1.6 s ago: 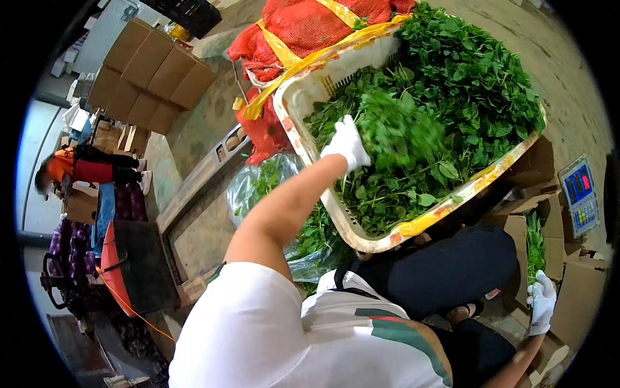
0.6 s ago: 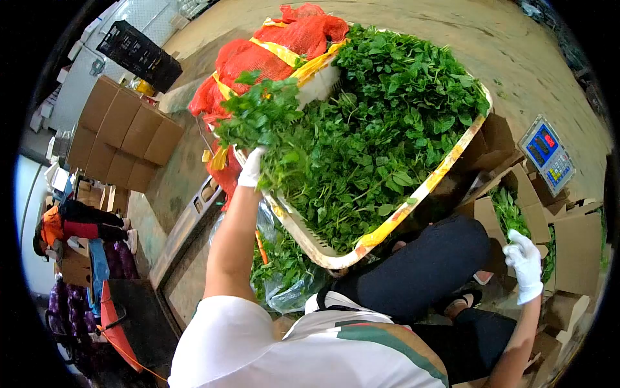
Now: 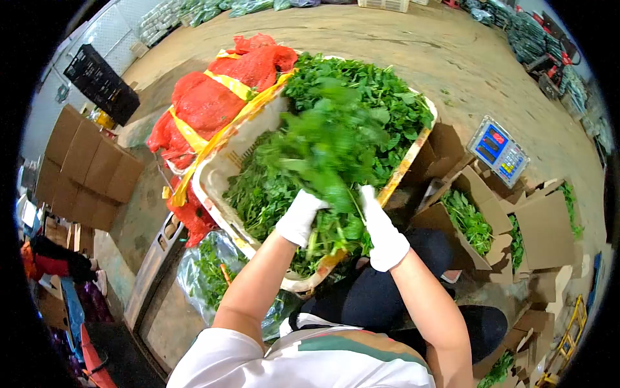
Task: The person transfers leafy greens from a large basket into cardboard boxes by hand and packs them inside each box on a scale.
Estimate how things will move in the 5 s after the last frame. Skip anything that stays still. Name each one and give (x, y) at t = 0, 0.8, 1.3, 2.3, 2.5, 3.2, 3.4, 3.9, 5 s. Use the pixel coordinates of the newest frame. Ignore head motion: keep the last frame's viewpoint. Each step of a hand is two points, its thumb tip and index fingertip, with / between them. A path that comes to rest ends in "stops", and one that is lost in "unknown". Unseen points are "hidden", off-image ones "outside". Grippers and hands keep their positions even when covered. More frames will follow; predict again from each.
bunch of leafy greens: (329, 155) (476, 197) (487, 201) (481, 225) (495, 228) (480, 233) (480, 231) (480, 231) hidden
left hand: (336, 202)/(339, 180) (439, 208)/(440, 199) (476, 233)/(481, 229) (454, 228)/(475, 204) (484, 219)/(482, 215) (476, 225)/(479, 219) (473, 225)/(481, 223) (469, 231)/(476, 229) (487, 203)/(481, 202)
right hand: (362, 186)/(338, 185) (486, 218)/(486, 214) (504, 236)/(517, 210) (500, 236)/(501, 220) (533, 226)/(531, 221) (504, 242)/(504, 239) (499, 241)/(495, 243) (529, 229)/(525, 233) (492, 230)/(498, 222)

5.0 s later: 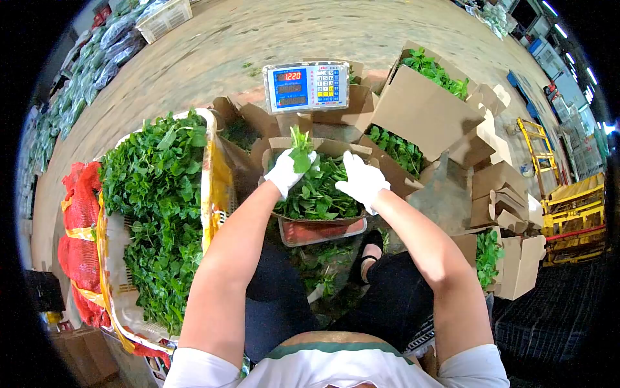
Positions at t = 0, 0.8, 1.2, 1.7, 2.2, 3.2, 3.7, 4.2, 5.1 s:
small handful of leafy greens: (301, 152) (315, 155) (271, 128) (101, 183) (118, 230) (119, 263) hidden hidden hidden
left hand: (315, 156)/(312, 157) (307, 147)/(314, 145) (281, 118)/(265, 108) (88, 182)/(95, 165) (122, 242)/(119, 234) (133, 257)/(133, 249) (174, 325)/(178, 323) (163, 321)/(171, 301) (273, 179)/(258, 182)
right hand: (342, 175)/(346, 161) (340, 167)/(360, 136) (324, 204)/(333, 171) (349, 176)/(348, 171) (344, 186)/(345, 179) (342, 189)/(347, 187) (359, 161)/(358, 155) (330, 200)/(339, 191) (339, 182)/(339, 183)

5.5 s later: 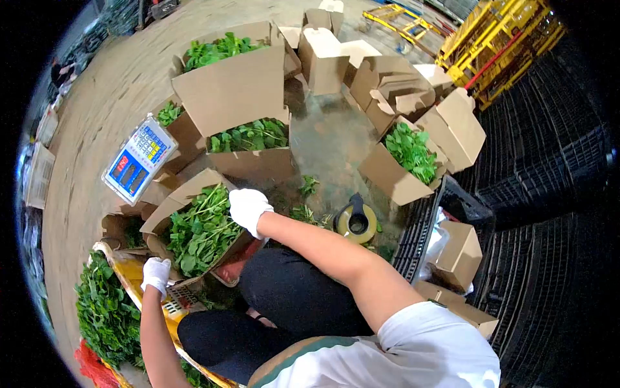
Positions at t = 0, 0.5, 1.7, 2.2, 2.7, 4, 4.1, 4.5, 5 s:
open brown cardboard box: (194, 225) (299, 180) (343, 145) stops
open brown cardboard box: (453, 131) (453, 131) (456, 125) (464, 121) (403, 24) (207, 219) stops
left hand: (167, 259)/(165, 266) (253, 215)/(243, 222) (249, 202)/(253, 202) (205, 216)/(213, 215) (150, 269)/(143, 233) (178, 311)/(160, 284) (160, 325)/(143, 301) outside outside
right hand: (238, 211)/(241, 210) (360, 152)/(356, 148) (429, 113)/(430, 111) (479, 101)/(485, 103) (543, 43)/(532, 34) (213, 164)/(214, 139) (209, 159)/(210, 142) (172, 198)/(165, 187) (167, 277)/(158, 272)

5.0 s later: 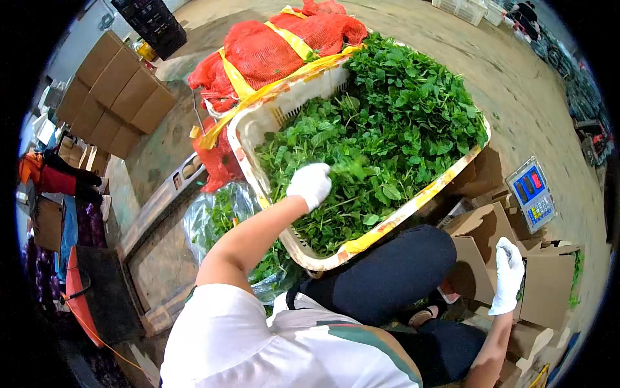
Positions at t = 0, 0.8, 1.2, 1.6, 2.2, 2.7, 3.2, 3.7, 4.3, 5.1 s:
bunch of leafy greens: (344, 170) (358, 180) (360, 169) (318, 144) (344, 155) (338, 163) (291, 106) (273, 141) (370, 144) (424, 161)
left hand: (325, 178)/(325, 177) (334, 208)/(331, 169) (323, 189)/(326, 174) (309, 178)/(307, 161) (326, 192)/(306, 162) (328, 207)/(310, 174) (290, 140)/(294, 134) (270, 145)/(290, 138) (363, 219)/(375, 203) (375, 227)/(384, 192)
right hand: (500, 251)/(503, 241) (497, 262)/(498, 255) (495, 264)/(495, 258) (492, 264)/(492, 261) (481, 250)/(480, 248) (485, 259)/(484, 256) (486, 265)/(484, 264) (363, 199)/(349, 206) (353, 202)/(353, 187) (427, 168)/(398, 152)

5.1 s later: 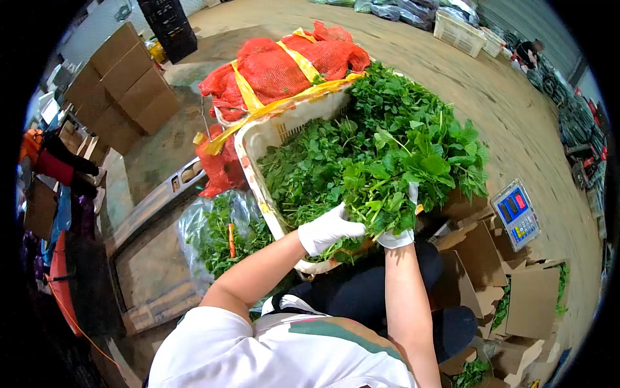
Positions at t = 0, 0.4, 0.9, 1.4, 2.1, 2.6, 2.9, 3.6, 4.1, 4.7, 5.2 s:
bunch of leafy greens: (412, 175) (418, 171) (388, 168) (387, 158) (409, 170) (403, 173) (417, 169) (407, 166) (416, 173) (409, 173) (419, 179)
left hand: (367, 229)/(375, 202) (333, 229)/(342, 218) (338, 190)/(320, 160) (327, 197)/(320, 187) (246, 212)/(225, 190) (333, 214)/(332, 210) (291, 212)/(297, 196) (291, 223)/(302, 215) (304, 211)/(308, 192) (324, 220)/(331, 213) (322, 218)/(318, 190)
right hand: (414, 181)/(390, 167) (419, 182)/(396, 168) (392, 177)/(358, 167) (381, 181)/(347, 174) (406, 186)/(376, 171) (401, 182)/(371, 169) (399, 178)/(372, 166) (391, 184)/(370, 175) (409, 188)/(381, 177) stops

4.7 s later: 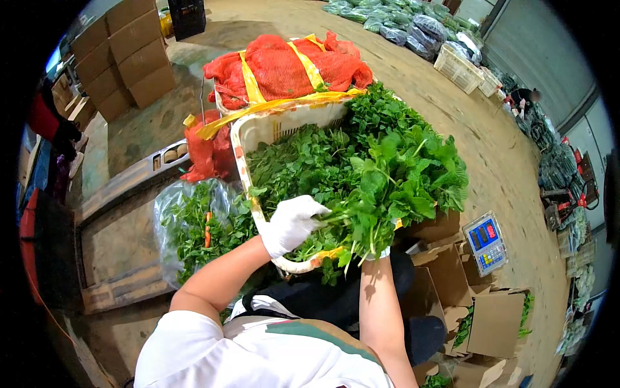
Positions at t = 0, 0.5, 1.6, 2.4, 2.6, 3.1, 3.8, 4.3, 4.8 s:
bunch of leafy greens: (402, 189) (407, 197) (411, 187) (416, 188) (419, 194) (422, 193) (498, 263) (425, 284) (436, 285)
left hand: (317, 221)/(327, 214) (315, 219)/(314, 191) (333, 268)/(328, 266) (333, 235)/(333, 233) (335, 230)/(339, 226) (359, 218)/(354, 226) (321, 234)/(321, 226) (315, 232)/(318, 227) (333, 260)/(331, 251)
right hand: (399, 201)/(374, 187) (402, 201)/(377, 187) (405, 195)/(385, 181) (397, 198)/(379, 184) (406, 201)/(387, 186) (406, 204)/(385, 189) (498, 292)/(493, 283) (426, 298)/(428, 295) (443, 291)/(453, 281)

